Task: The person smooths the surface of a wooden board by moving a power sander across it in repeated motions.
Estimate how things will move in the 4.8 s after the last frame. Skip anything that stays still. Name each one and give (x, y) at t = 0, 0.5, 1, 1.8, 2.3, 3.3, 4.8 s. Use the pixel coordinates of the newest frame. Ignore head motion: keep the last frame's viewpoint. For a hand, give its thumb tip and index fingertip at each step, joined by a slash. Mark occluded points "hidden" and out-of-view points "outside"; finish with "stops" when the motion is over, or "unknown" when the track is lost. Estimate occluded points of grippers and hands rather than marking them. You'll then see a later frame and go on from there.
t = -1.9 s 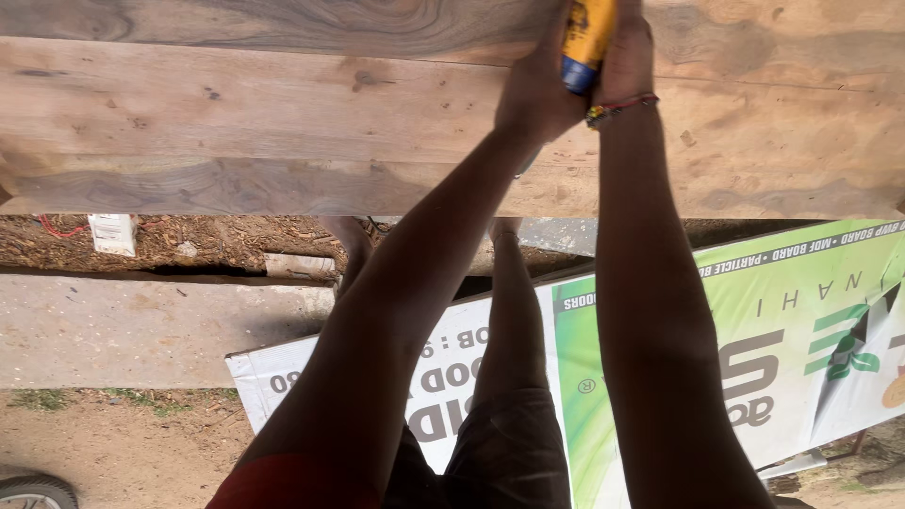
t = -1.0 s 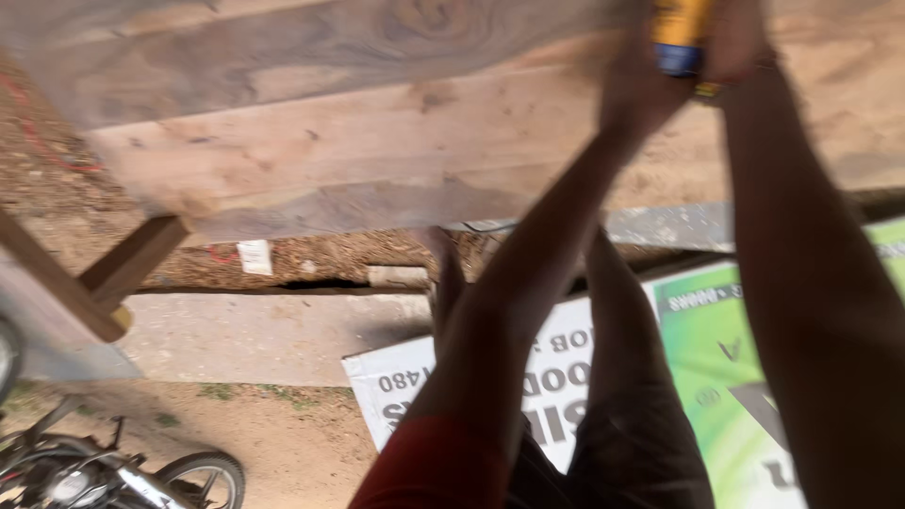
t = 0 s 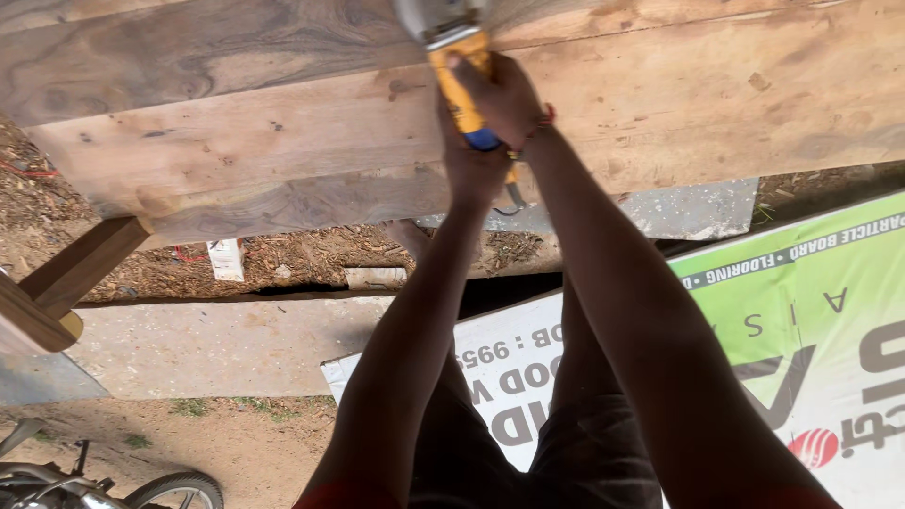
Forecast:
yellow angle grinder with sanding disc: (460, 57) (580, 119) (833, 127) (549, 217) (777, 228) (481, 239) (302, 262)
left hand: (516, 130)/(448, 83) (619, 192)/(560, 136) (793, 212)/(783, 130) (592, 275)/(548, 235) (742, 288)/(734, 226) (518, 294)/(464, 255) (365, 287)/(317, 271)
right hand: (455, 62)/(454, 75) (581, 131)/(566, 132) (863, 138)/(797, 125) (554, 239)/(552, 225) (785, 247)/(741, 225) (479, 262)/(480, 250) (298, 277)/(318, 264)

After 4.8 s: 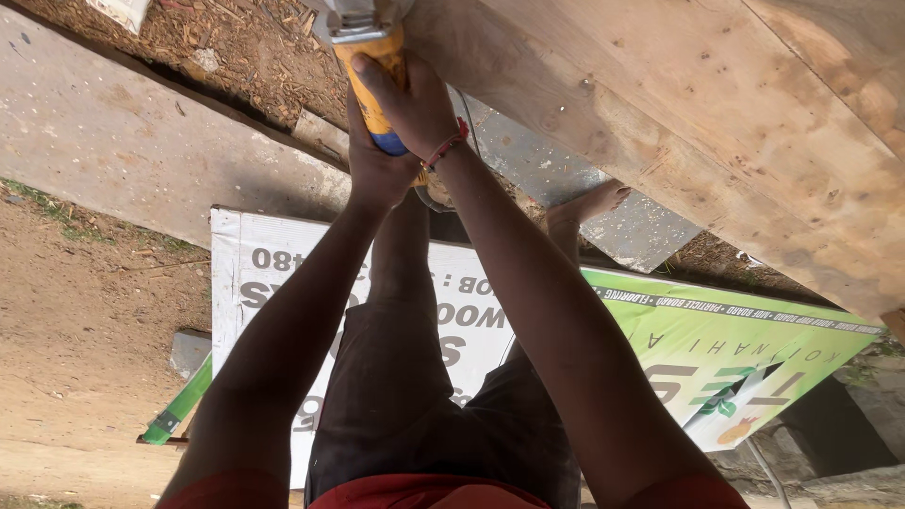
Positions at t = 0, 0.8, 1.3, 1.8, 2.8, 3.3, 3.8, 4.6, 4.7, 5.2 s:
yellow angle grinder with sanding disc: (369, 49) (537, 130) outside (723, 22) (734, 224) (594, 83) (719, 91) (814, 200) (825, 214) (824, 186)
left hand: (435, 142)/(377, 77) (545, 211)/(503, 140) (437, 82)/outside (703, 114)/(702, 7) (699, 272)/(719, 215) (598, 179)/(585, 112) (696, 170)/(697, 94) (774, 254)/(795, 194) (785, 268)/(806, 209) (786, 240)/(805, 181)
right hand: (365, 69)/(374, 69) (537, 156)/(526, 141) outside/(374, 1) (750, 17)/(689, 19) (738, 246)/(699, 219) (597, 105)/(572, 100) (738, 97)/(694, 91) (834, 212)/(787, 193) (840, 227)/(794, 208) (842, 199)/(795, 179)

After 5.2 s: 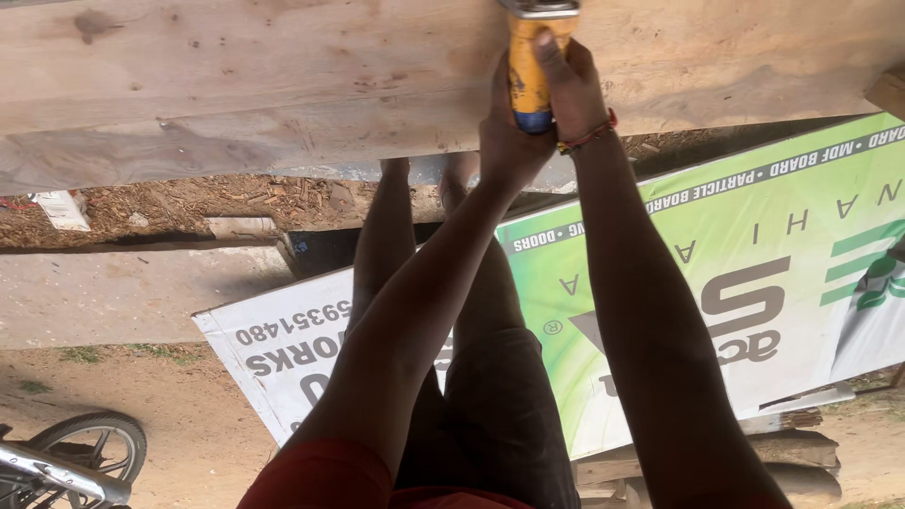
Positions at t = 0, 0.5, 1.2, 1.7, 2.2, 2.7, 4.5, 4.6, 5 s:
yellow angle grinder with sanding disc: (537, 34) (260, 93) outside outside (801, 7) (593, 11) (792, 126) (785, 125) (716, 120)
left hand: (563, 116)/(509, 49) (370, 139)/(295, 117) (566, 2)/outside outside (794, 86)/(778, 5) (625, 107)/(575, 42) (794, 151)/(785, 100) (782, 160)/(778, 102) (704, 181)/(687, 120)
right hand: (547, 40)/(523, 44) (255, 119)/(294, 107) outside outside outside/(779, 5) (607, 25)/(580, 24) unknown

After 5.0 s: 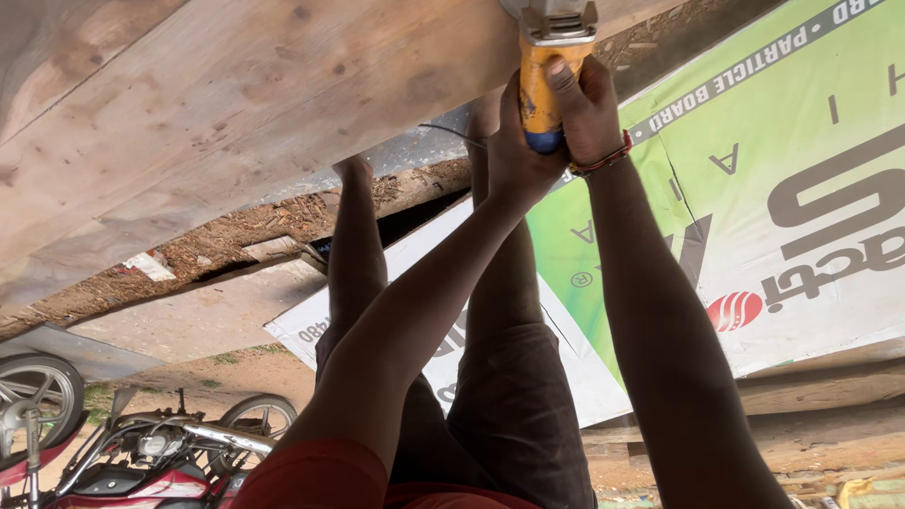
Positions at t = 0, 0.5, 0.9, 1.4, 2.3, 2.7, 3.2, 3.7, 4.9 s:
yellow angle grinder with sanding disc: (552, 54) (312, 149) (381, 143) (643, 62) (743, 45) (721, 64) (664, 63) (742, 28) (741, 59)
left hand: (578, 133)/(519, 66) (386, 208)/(328, 169) (421, 207)/(363, 151) (668, 94)/(643, 30) (732, 113)/(716, 29) (699, 143)/(682, 69) (659, 163)/(628, 77) (729, 129)/(699, 33) (717, 165)/(700, 77)
right hand: (556, 62)/(538, 53) (305, 179)/(317, 151) (372, 159)/(377, 143) (678, 26)/(659, 28) (795, 30)/(736, 25) (743, 77)/(693, 71) (678, 79)/(639, 75) (781, 27)/(719, 31) (769, 76)/(702, 79)

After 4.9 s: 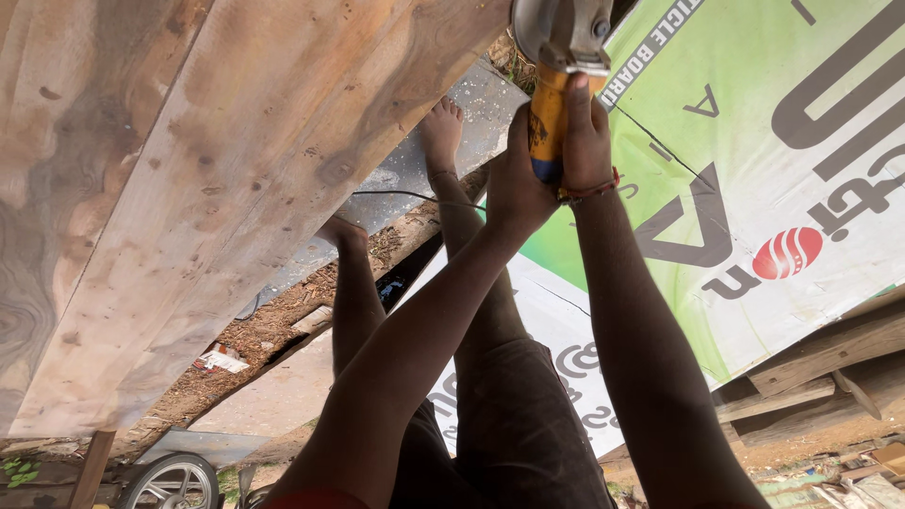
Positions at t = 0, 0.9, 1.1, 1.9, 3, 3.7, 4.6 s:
yellow angle grinder with sanding disc: (560, 73) (442, 125) (378, 182) (355, 197) (303, 264) (303, 284) (241, 355)
left hand: (584, 177)/(526, 104) (503, 191)/(434, 149) (455, 232)/(386, 199) (399, 247)/(349, 216) (340, 317)/(298, 288) (334, 343)/(295, 310) (273, 374)/(252, 362)
right hand: (584, 85)/(543, 97) (434, 151)/(433, 132) (372, 212)/(386, 184) (353, 221)/(365, 198) (313, 281)/(329, 255) (325, 296)/(333, 269) (244, 371)/(251, 349)

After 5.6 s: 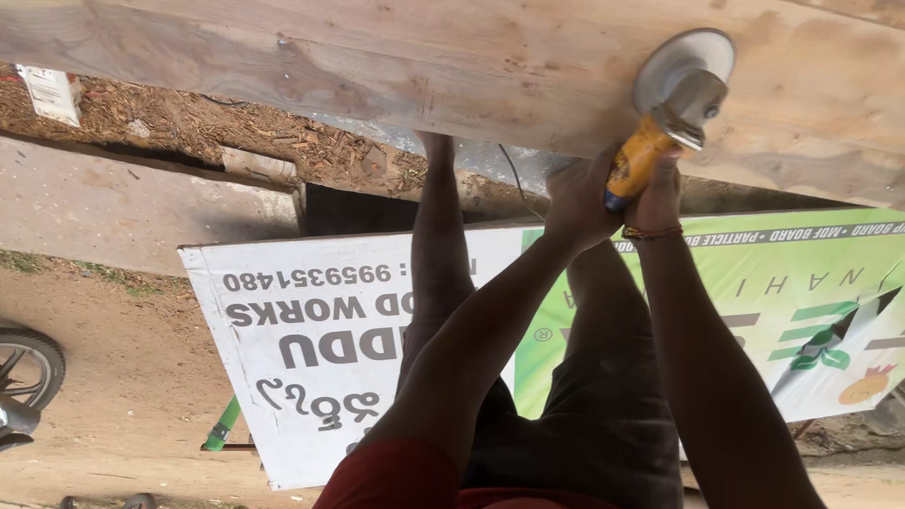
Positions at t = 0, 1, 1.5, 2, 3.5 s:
yellow angle grinder with sanding disc: (662, 127) (382, 29) (678, 23) (887, 57) outside
left hand: (634, 199)/(622, 136) (442, 69)/(379, 14) (690, 120)/(649, 49) (863, 145)/(855, 71) (710, 71)/(666, 2)

